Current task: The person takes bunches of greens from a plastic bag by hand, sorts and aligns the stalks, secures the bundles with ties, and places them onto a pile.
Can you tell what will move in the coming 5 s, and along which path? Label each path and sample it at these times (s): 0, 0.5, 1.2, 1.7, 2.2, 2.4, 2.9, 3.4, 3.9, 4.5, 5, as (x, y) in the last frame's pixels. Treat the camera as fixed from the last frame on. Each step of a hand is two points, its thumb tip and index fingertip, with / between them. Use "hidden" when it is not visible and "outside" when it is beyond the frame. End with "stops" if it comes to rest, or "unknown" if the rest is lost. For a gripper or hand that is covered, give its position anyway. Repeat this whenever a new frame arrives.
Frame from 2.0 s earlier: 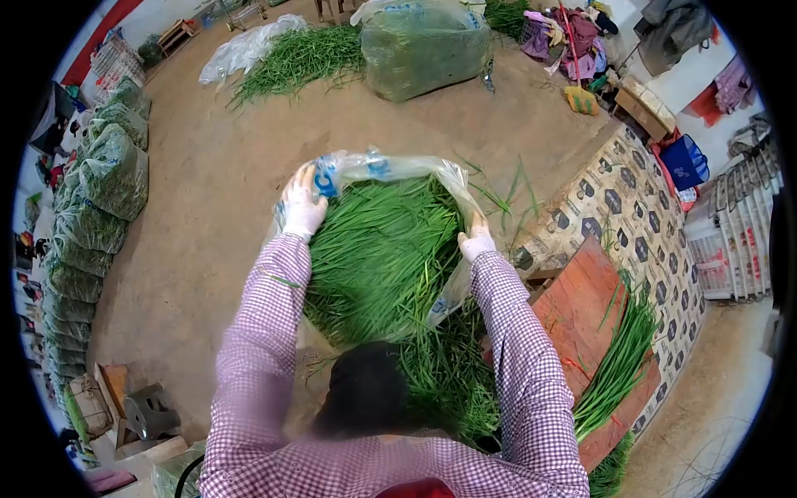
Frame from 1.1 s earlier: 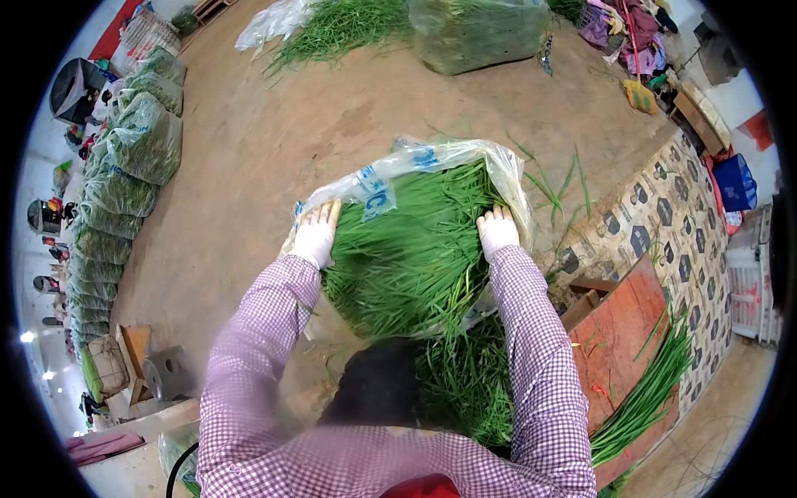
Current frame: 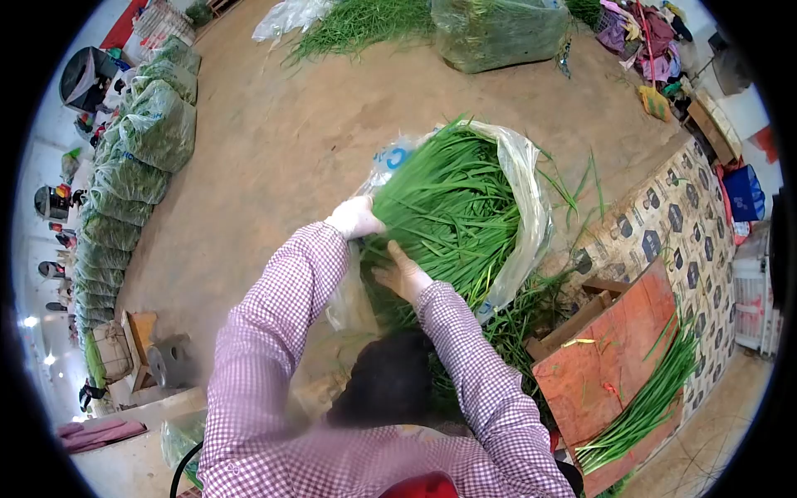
clear plastic bag of greens: (446, 224) (419, 227) (469, 296) stops
bunch of green chives: (421, 189) (373, 226) (376, 235) (442, 258) (457, 280) (381, 308) (687, 472) hidden (728, 424) hidden outside
left hand: (384, 230)/(374, 209) (321, 256)/(334, 208) (362, 225)/(369, 238) (424, 276)/(435, 282) (473, 374)/(489, 306) (482, 388)/(498, 329) (546, 472)/(570, 404) outside/(698, 467) (675, 432)/(685, 400) outside/(573, 487) (362, 354)/(365, 341)
right hand: (386, 244)/(380, 251) (387, 246)/(385, 246) (393, 246)/(385, 241) (446, 282)/(441, 283) (458, 361)/(479, 320) (447, 397)/(498, 344) (604, 495)/(636, 450) outside/(683, 479) (654, 426)/(675, 386) outside/(490, 456) (533, 451)/(519, 454)

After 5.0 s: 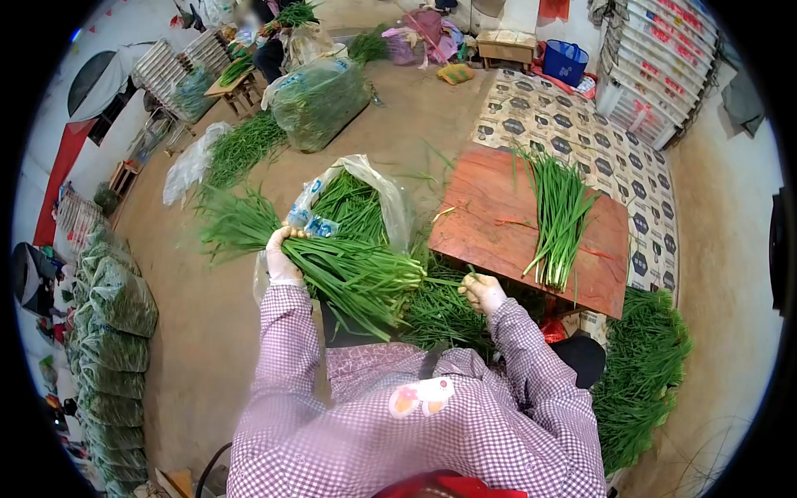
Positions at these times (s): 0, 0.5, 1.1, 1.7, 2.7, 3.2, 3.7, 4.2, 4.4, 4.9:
bunch of green chives: (318, 259) (319, 258) (321, 267) (327, 268) (346, 276) (342, 271) (329, 257) (335, 255) (338, 253) (343, 235)
left hand: (287, 227)/(288, 225) (285, 236)/(285, 234) (281, 246)/(281, 243) (285, 243)/(286, 240) (292, 252)/(297, 252) (283, 238)/(284, 230) (274, 227)/(278, 218) (279, 224)/(282, 216) (283, 220)/(285, 211) (306, 198)/(310, 187)
right hand: (464, 276)/(461, 289) (379, 270)/(398, 272) (448, 284)/(446, 282) (445, 263)/(442, 260) (407, 269)/(398, 264) (410, 288)/(399, 278) (426, 300)/(420, 301) (433, 274)/(427, 281) (434, 280)/(437, 284) (437, 279)/(429, 254)

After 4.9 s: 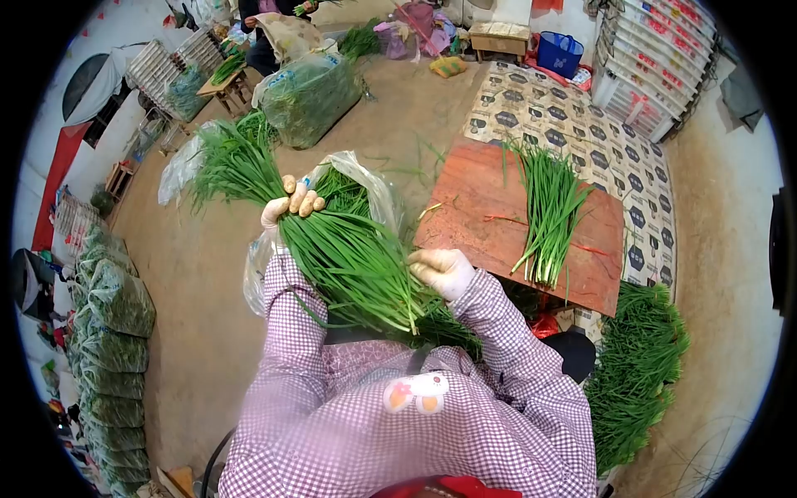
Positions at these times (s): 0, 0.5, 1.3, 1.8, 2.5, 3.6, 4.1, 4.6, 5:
bunch of green chives: (321, 237) (303, 234) (325, 220) (317, 222) (322, 216) (333, 212) (346, 203) (342, 199) (358, 210)
left hand: (283, 202)/(287, 190) (255, 197)/(257, 188) (287, 177)/(288, 170) (275, 177)/(277, 172) (283, 172)/(283, 166) (288, 168)/(290, 172) (285, 178)/(290, 179) (279, 186)/(284, 186) (300, 191)/(304, 191)
right hand: (418, 279)/(410, 254) (532, 260)/(521, 263) (431, 257)/(425, 236) (461, 293)/(457, 283) (461, 323)/(456, 328) (420, 253)/(419, 240) (413, 238)/(410, 226) (445, 278)/(437, 260) (395, 239)/(388, 236)

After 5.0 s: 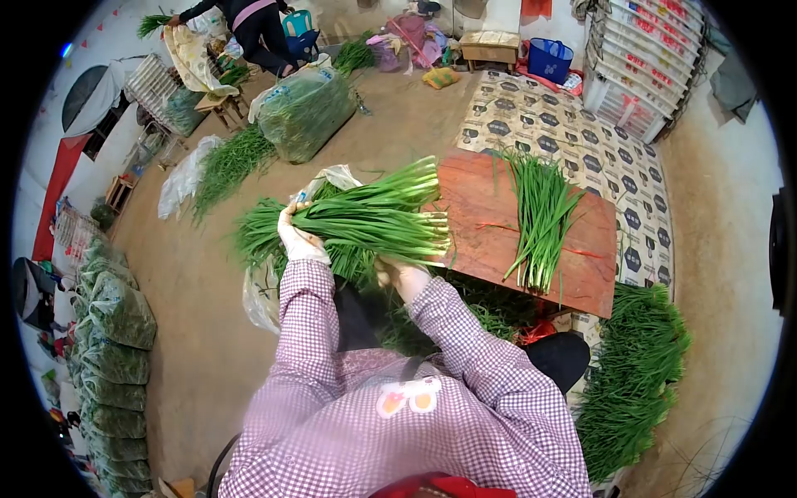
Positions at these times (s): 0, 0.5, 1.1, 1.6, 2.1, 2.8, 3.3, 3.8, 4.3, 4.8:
bunch of green chives: (349, 222) (325, 230) (337, 240) (326, 237) (328, 238) (320, 236) (331, 233) (331, 232) (336, 237) (329, 232)
left hand: (292, 204)/(296, 204) (268, 210)/(273, 213) (282, 207)/(283, 202) (274, 207)/(276, 201) (279, 207)/(280, 199) (277, 201)/(276, 196) (290, 199)/(289, 193) (294, 199)/(293, 193) (290, 196)/(291, 190) (286, 191)/(287, 198)
right hand: (383, 249)/(377, 246) (454, 305)/(449, 304) (396, 245)/(387, 234) (432, 277)/(427, 257) (424, 263)/(420, 266) (452, 317)/(461, 303) (392, 272)/(398, 268) (449, 275)/(450, 275) (394, 263)/(398, 244) (422, 284)/(417, 259)

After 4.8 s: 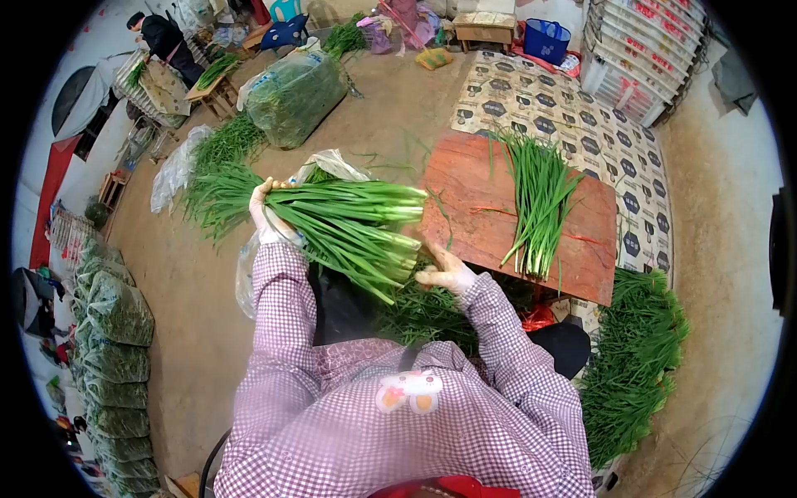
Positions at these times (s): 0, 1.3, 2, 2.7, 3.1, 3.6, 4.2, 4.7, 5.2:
bunch of green chives: (318, 222) (324, 206) (354, 295) (358, 313) (361, 315) (362, 322) (363, 326) (364, 328) (373, 323)
left hand: (271, 181)/(273, 188) (266, 184)/(270, 187) (321, 339)/(315, 308) (333, 242)/(334, 227) (373, 259)/(385, 260) (369, 263)/(383, 277) (354, 258)/(366, 252) (380, 275)/(380, 268) (398, 236)/(397, 236)
right hand: (416, 273)/(410, 247) (433, 312)/(449, 267) (455, 255)/(428, 243) (419, 253)/(403, 248) (394, 256)/(386, 229) (392, 264)/(383, 238) (398, 265)/(383, 240) (396, 262)/(386, 250) (405, 255)/(394, 248)

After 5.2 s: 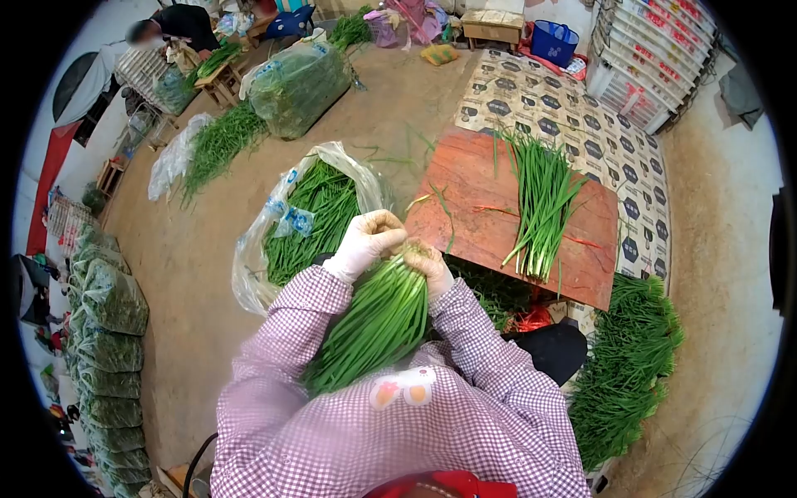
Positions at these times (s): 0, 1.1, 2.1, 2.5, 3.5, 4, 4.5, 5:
bunch of green chives: (374, 321) (368, 324) (366, 328) (365, 329) (410, 156) (469, 162) (471, 99) (456, 221)
left hand: (402, 234)/(401, 233) (378, 276)/(382, 268) (398, 259)/(397, 266) (388, 237)/(395, 249) (389, 314)/(394, 317) (392, 299)/(396, 312) (334, 256)/(352, 285) (411, 257)/(439, 280)
right hand: (409, 253)/(398, 245) (405, 258)/(397, 252) (405, 253)/(396, 256) (405, 261)/(395, 255) (475, 49)/(475, 44) (475, 105)/(473, 97) (485, 18)/(481, 3) (421, 314)/(422, 305)

